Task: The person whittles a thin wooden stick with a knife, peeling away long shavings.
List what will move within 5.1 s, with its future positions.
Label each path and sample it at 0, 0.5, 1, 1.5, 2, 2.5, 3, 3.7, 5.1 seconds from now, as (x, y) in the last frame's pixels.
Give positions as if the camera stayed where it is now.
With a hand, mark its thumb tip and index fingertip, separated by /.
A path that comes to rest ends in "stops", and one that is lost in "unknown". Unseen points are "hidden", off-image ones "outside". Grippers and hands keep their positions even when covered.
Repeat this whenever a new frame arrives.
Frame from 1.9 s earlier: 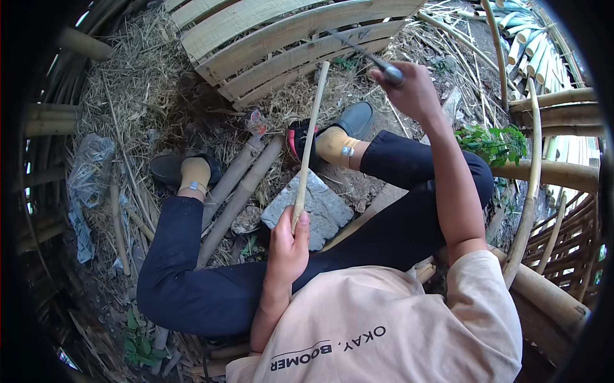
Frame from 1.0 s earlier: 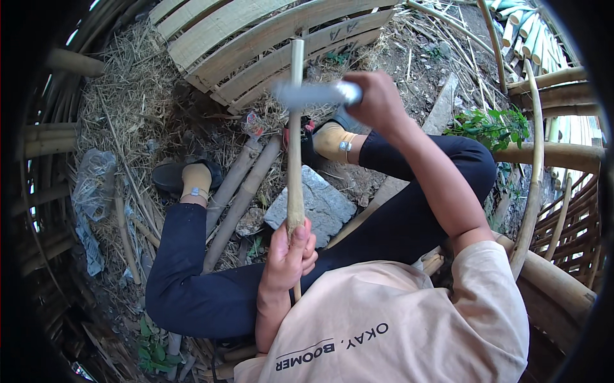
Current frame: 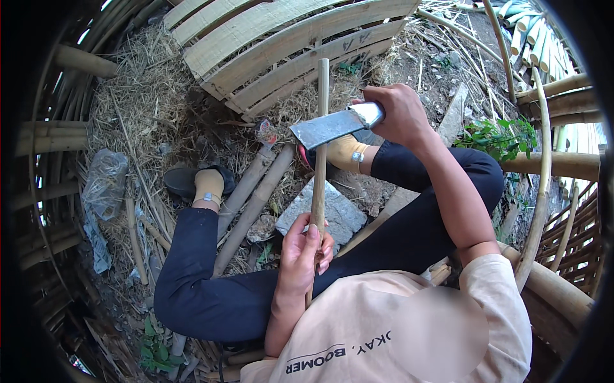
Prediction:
thin pale wooden stick: (319, 177) (337, 165) (314, 168) (295, 173) (319, 170) (304, 181) (305, 177) (297, 175) (307, 177)
broad-bladed metal knife: (341, 124) (360, 103) (323, 155) (321, 182) (356, 78) (321, 160) (350, 85) (322, 176) (330, 149)
left hand: (315, 222)/(326, 220) (328, 225)/(337, 222) (301, 214)/(321, 215) (294, 217)/(308, 210) (312, 218)/(323, 214) (306, 215)/(309, 212) (307, 219)/(307, 217) (304, 213)/(305, 218) (313, 217)/(309, 221)
right hand: (360, 108)/(374, 106) (379, 109)/(375, 97) (351, 156)/(352, 145) (330, 165)/(338, 160) (370, 90)/(371, 86) (349, 155)/(349, 149) (365, 97)/(366, 89) (350, 167)/(348, 158) (338, 133)/(350, 131)

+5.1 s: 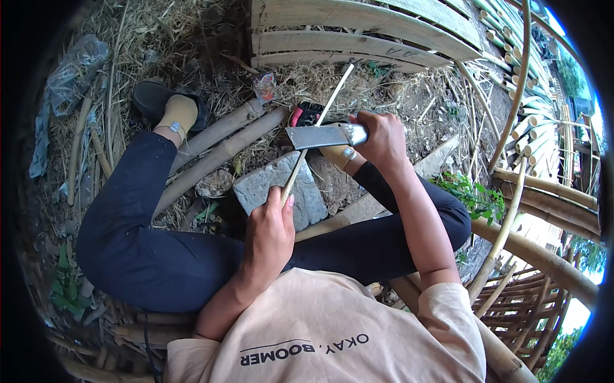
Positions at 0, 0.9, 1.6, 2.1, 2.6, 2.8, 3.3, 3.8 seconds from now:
broad-bladed metal knife: (331, 135) (412, 85) (328, 128) (384, 96) (334, 116) (339, 107) (441, 83) (330, 125)
left hand: (292, 197)/(284, 199) (298, 203)/(292, 211) (288, 198)/(282, 203) (285, 199)/(286, 211) (292, 209)/(289, 214) (293, 209)/(289, 214) (293, 209)/(296, 219) (292, 209)/(295, 221)
right hand: (348, 124)/(360, 128) (398, 101)/(405, 109) (352, 128)/(357, 123) (387, 112)/(386, 110) (366, 113)/(369, 117) (371, 109)/(372, 106) (415, 96)/(417, 101) (364, 128)/(362, 118)

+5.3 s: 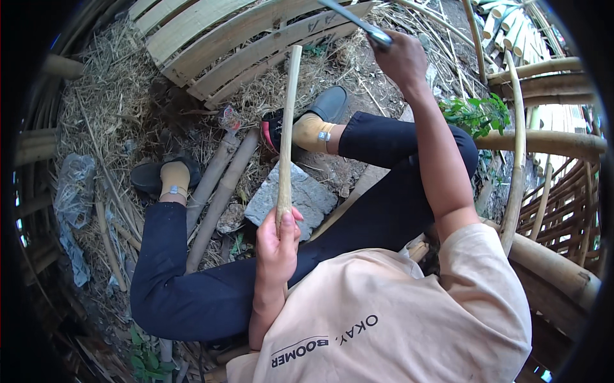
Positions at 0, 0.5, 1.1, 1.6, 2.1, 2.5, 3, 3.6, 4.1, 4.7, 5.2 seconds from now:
thin pale wooden stick: (285, 158) (272, 161) (276, 157) (264, 164) (269, 160) (273, 157) (270, 160) (258, 157) (267, 153) (269, 157) (273, 148)
broad-bladed metal knife: (360, 23) (280, 113) (361, 30) (278, 127) (287, 95) (368, 30) (287, 97) (297, 92) (281, 113) (286, 106) (337, 52)
left hand: (288, 211)/(300, 219) (278, 200)/(290, 210) (282, 208)/(294, 216) (271, 206)/(284, 212) (277, 202)/(287, 211) (278, 206)/(291, 212) (283, 214)/(295, 221) (267, 216)/(283, 221) (274, 214)/(287, 208) (287, 213)/(289, 201) (280, 204)/(282, 196)
right hand: (367, 40)/(374, 40) (314, 110)/(312, 106) (364, 46)/(370, 51) (307, 117)/(303, 114) (316, 81)/(317, 76) (350, 53)/(363, 65) (321, 95)/(316, 86) (328, 95)/(320, 85) (322, 115)/(316, 109) (316, 87)/(320, 87) (335, 80)/(356, 82)

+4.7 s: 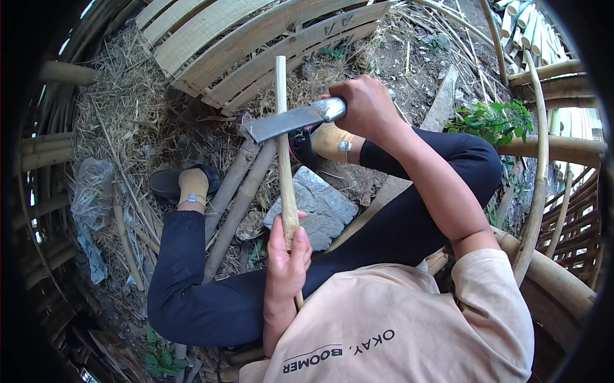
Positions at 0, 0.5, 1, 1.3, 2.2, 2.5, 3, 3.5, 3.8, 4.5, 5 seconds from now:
thin pale wooden stick: (285, 172) (289, 161) (276, 152) (275, 152) (288, 149) (285, 152) (284, 149) (284, 149) (283, 153) (286, 151) (288, 147)
broad-bladed metal knife: (302, 117) (354, 59) (294, 145) (297, 159) (329, 86) (310, 157) (319, 117) (313, 157) (314, 157) (310, 142) (327, 94)
left hand: (303, 230)/(306, 217) (296, 220)/(299, 211) (281, 188)/(284, 193) (284, 184)/(280, 189) (298, 188)/(293, 192) (294, 187)/(292, 188) (293, 193)/(290, 195) (294, 190)/(291, 187) (292, 193)/(288, 194) (297, 191)/(295, 194) (299, 193)/(294, 195)
right hand: (332, 96)/(337, 96) (353, 90)/(375, 92) (321, 157)/(331, 144) (320, 168)/(337, 156) (339, 105)/(353, 104) (325, 161)/(333, 154) (334, 126)/(337, 119) (332, 162)/(334, 155) (332, 142)/(328, 136) (331, 145)/(332, 141) (352, 99)/(349, 94)

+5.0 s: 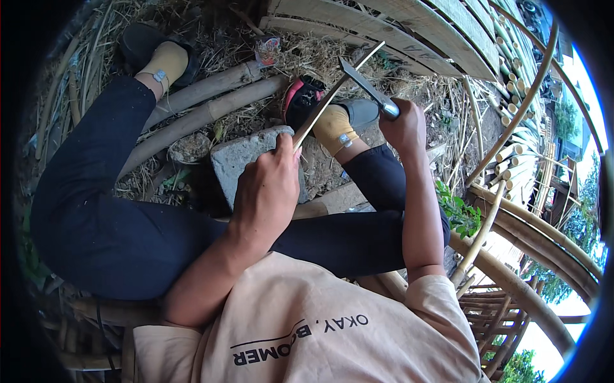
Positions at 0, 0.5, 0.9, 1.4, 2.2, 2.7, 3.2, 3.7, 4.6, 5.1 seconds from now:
thin pale wooden stick: (322, 105) (330, 110) (324, 110) (328, 108) (329, 109) (333, 105) (331, 110) (328, 105) (326, 107) (340, 113)
broad-bladed metal knife: (370, 90) (360, 98) (344, 106) (358, 102) (389, 79) (446, 88) (323, 141) (367, 96) (324, 139) (456, 82)
left hand: (295, 155)/(287, 153) (301, 158)/(292, 156) (298, 157)/(288, 155) (297, 159)/(287, 155) (302, 162)/(291, 161) (306, 165)/(295, 160) (305, 156)/(301, 144) (306, 161)/(298, 154) (317, 167)/(299, 145) (328, 165)/(306, 170)
right hand: (387, 112)/(385, 106) (375, 119)/(373, 111) (376, 120)/(375, 110) (376, 121)/(377, 114) (396, 105)/(398, 100) (428, 105)/(431, 120) (339, 149)/(350, 140) (373, 107)/(381, 117) (337, 143)/(346, 132) (430, 90)/(427, 111)

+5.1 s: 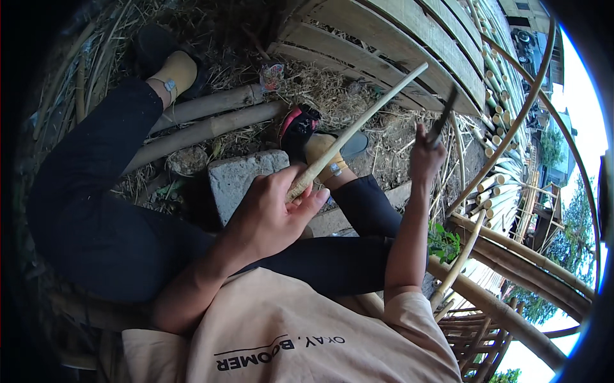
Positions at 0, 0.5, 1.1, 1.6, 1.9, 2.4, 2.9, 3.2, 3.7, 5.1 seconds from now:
thin pale wooden stick: (338, 144) (322, 135) (339, 148) (340, 158) (333, 145) (334, 141) (322, 136) (324, 132) (322, 139) (365, 169)
broad-bladed metal knife: (442, 119) (315, 166) (421, 118) (403, 128) (363, 137) (324, 168) (335, 148) (338, 141) (319, 156) (446, 122)
left hand: (323, 189)/(303, 192) (310, 182)/(302, 171) (319, 190)/(303, 192) (304, 210)/(295, 189) (305, 195)/(291, 186) (306, 190)/(288, 187) (296, 181)/(285, 185) (299, 177)/(286, 181) (296, 181)/(284, 184) (322, 218)/(304, 236)
right hand: (417, 126)/(413, 145) (328, 174)/(332, 166) (394, 130)/(398, 151) (370, 143)/(383, 163) (347, 157)/(362, 169) (330, 178)/(338, 172) (347, 147)/(350, 143) (356, 133)/(364, 143) (336, 163)/(341, 156) (433, 138)/(431, 152)

